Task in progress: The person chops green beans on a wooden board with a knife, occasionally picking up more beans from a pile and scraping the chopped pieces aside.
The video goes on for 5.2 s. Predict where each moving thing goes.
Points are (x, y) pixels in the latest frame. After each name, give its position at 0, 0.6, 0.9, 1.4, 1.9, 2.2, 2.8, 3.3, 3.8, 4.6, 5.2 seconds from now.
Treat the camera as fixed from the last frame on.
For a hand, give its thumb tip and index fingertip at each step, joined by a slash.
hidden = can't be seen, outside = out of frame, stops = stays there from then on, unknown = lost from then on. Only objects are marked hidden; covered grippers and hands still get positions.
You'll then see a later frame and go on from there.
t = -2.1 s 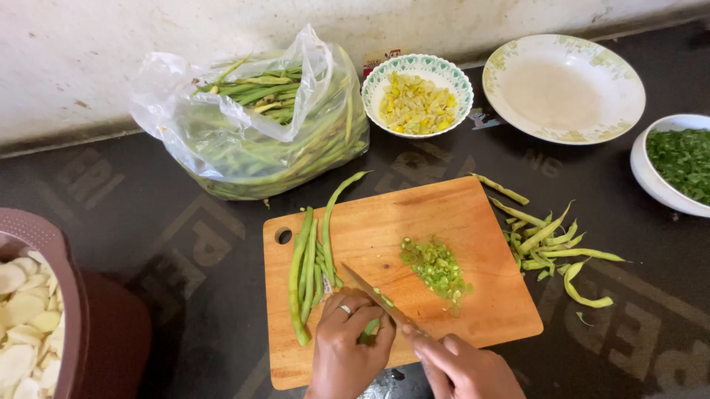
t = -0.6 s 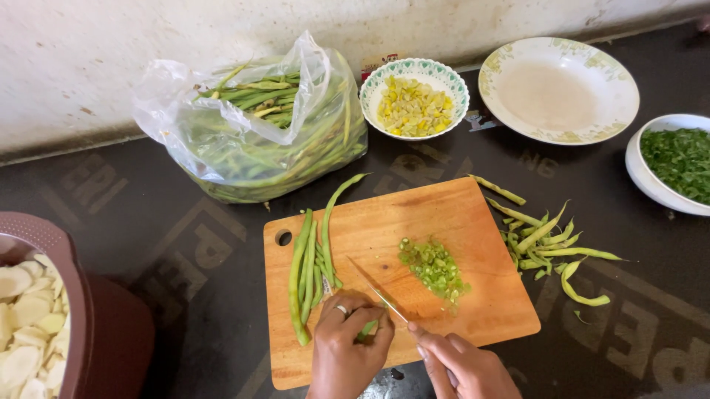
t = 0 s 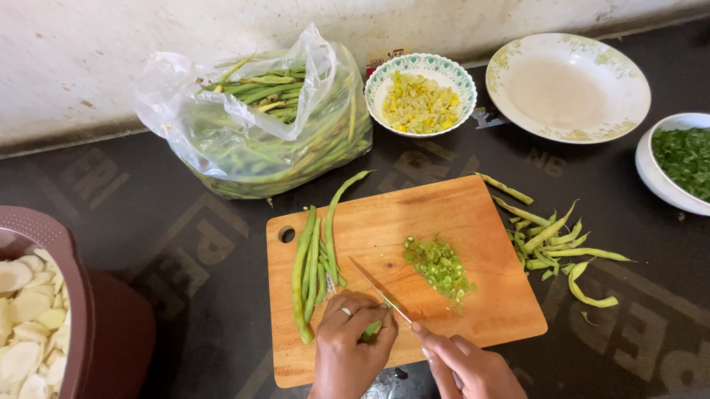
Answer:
right hand: (431, 355)/(418, 322) (432, 355)/(416, 324) (431, 360)/(415, 329) (421, 344)/(421, 311) (419, 350)/(423, 343) (420, 353)/(418, 340) (415, 357)/(407, 330) (416, 350)/(414, 338) (411, 351)/(406, 330) (414, 349)/(414, 338) (418, 360)/(406, 333)

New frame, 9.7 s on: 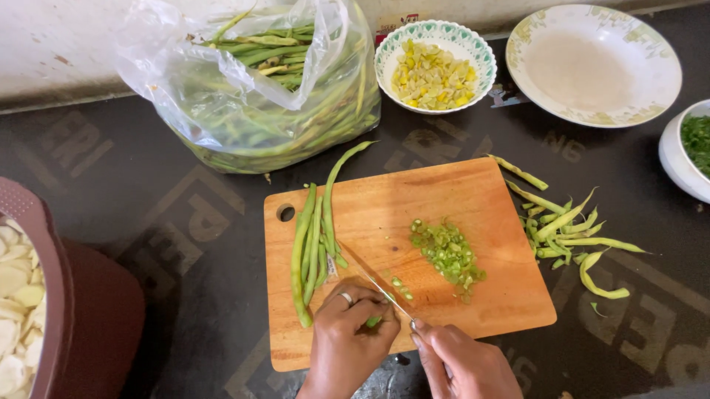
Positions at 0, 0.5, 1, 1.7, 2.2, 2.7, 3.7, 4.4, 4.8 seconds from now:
right hand: (418, 340)/(422, 329) (415, 348)/(405, 323) (414, 340)/(418, 330) (413, 340)/(412, 325) (412, 338)/(415, 330) (411, 334)/(423, 337) (414, 335)/(419, 333) (409, 342)/(405, 319) (420, 348)/(412, 330)

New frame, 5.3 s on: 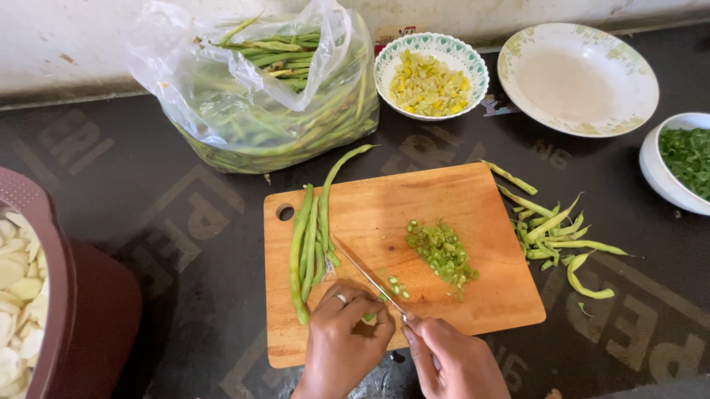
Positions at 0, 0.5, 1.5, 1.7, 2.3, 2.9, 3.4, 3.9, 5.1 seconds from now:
short green bean pieces: (371, 315) (372, 315) (387, 294) (388, 292) (386, 294) stops

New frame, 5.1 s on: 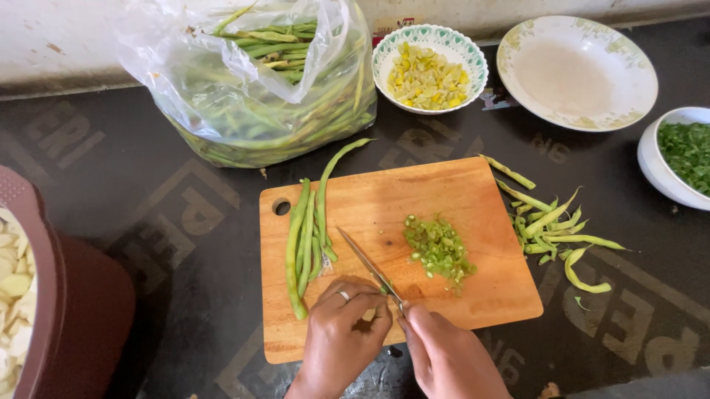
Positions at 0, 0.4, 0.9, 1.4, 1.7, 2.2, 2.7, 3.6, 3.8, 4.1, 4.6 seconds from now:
kitchen knife: (393, 293) (398, 304) (399, 300) (389, 295) (386, 297) (402, 300) (394, 296) (395, 299) (393, 296) (382, 289) (407, 300)
left hand: (381, 306)/(380, 300) (379, 303)/(379, 295) (379, 305)/(377, 299) (380, 307)/(378, 304) (378, 307)/(378, 299) (377, 301)/(374, 293) (377, 303)/(375, 296) (377, 297)/(356, 284) (374, 297)/(353, 290) (374, 301)/(348, 311) (373, 295)/(350, 306)
right hand: (405, 328)/(415, 326) (422, 346)/(410, 320) (417, 337)/(421, 328) (408, 332)/(407, 320) (406, 330)/(406, 320) (419, 338)/(426, 330) (411, 330)/(416, 323) (412, 336)/(415, 320) (411, 332)/(417, 323) (396, 322)/(402, 318) (426, 339)/(432, 328)

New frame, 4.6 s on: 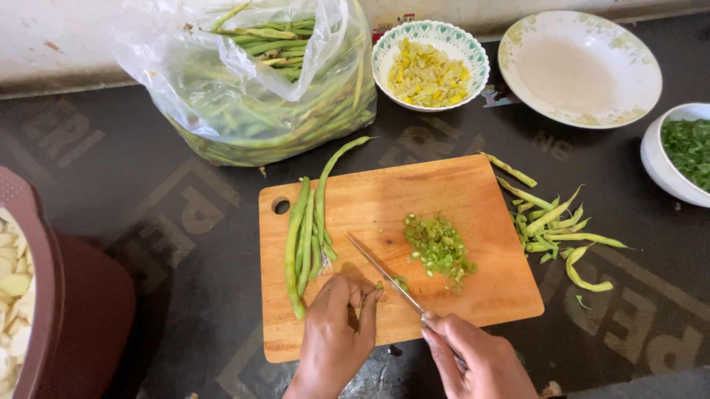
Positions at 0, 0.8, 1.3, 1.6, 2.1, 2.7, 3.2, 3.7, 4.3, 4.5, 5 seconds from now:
kitchen knife: (409, 299) (385, 292) (400, 300) (394, 302) (385, 294) (392, 302) (461, 288) (477, 317) (488, 301) (491, 302) (475, 306)
left hand: (375, 294)/(352, 305) (373, 299)/(360, 302) (371, 295)/(350, 310) (371, 294)/(351, 309) (371, 293)/(354, 303) (372, 290)/(359, 292) (393, 293)/(377, 301) (431, 288)/(429, 293) (479, 333)/(478, 283) (467, 308)/(458, 253) (357, 259)/(348, 247)
right hand: (428, 339)/(435, 328) (401, 323)/(407, 321) (417, 340)/(428, 336) (412, 339)/(418, 330) (400, 329)/(406, 319) (413, 336)/(416, 329) (470, 323)/(476, 311) (493, 340)/(493, 331) (506, 338)/(498, 316) (509, 339)/(505, 318) (499, 337)/(495, 316)

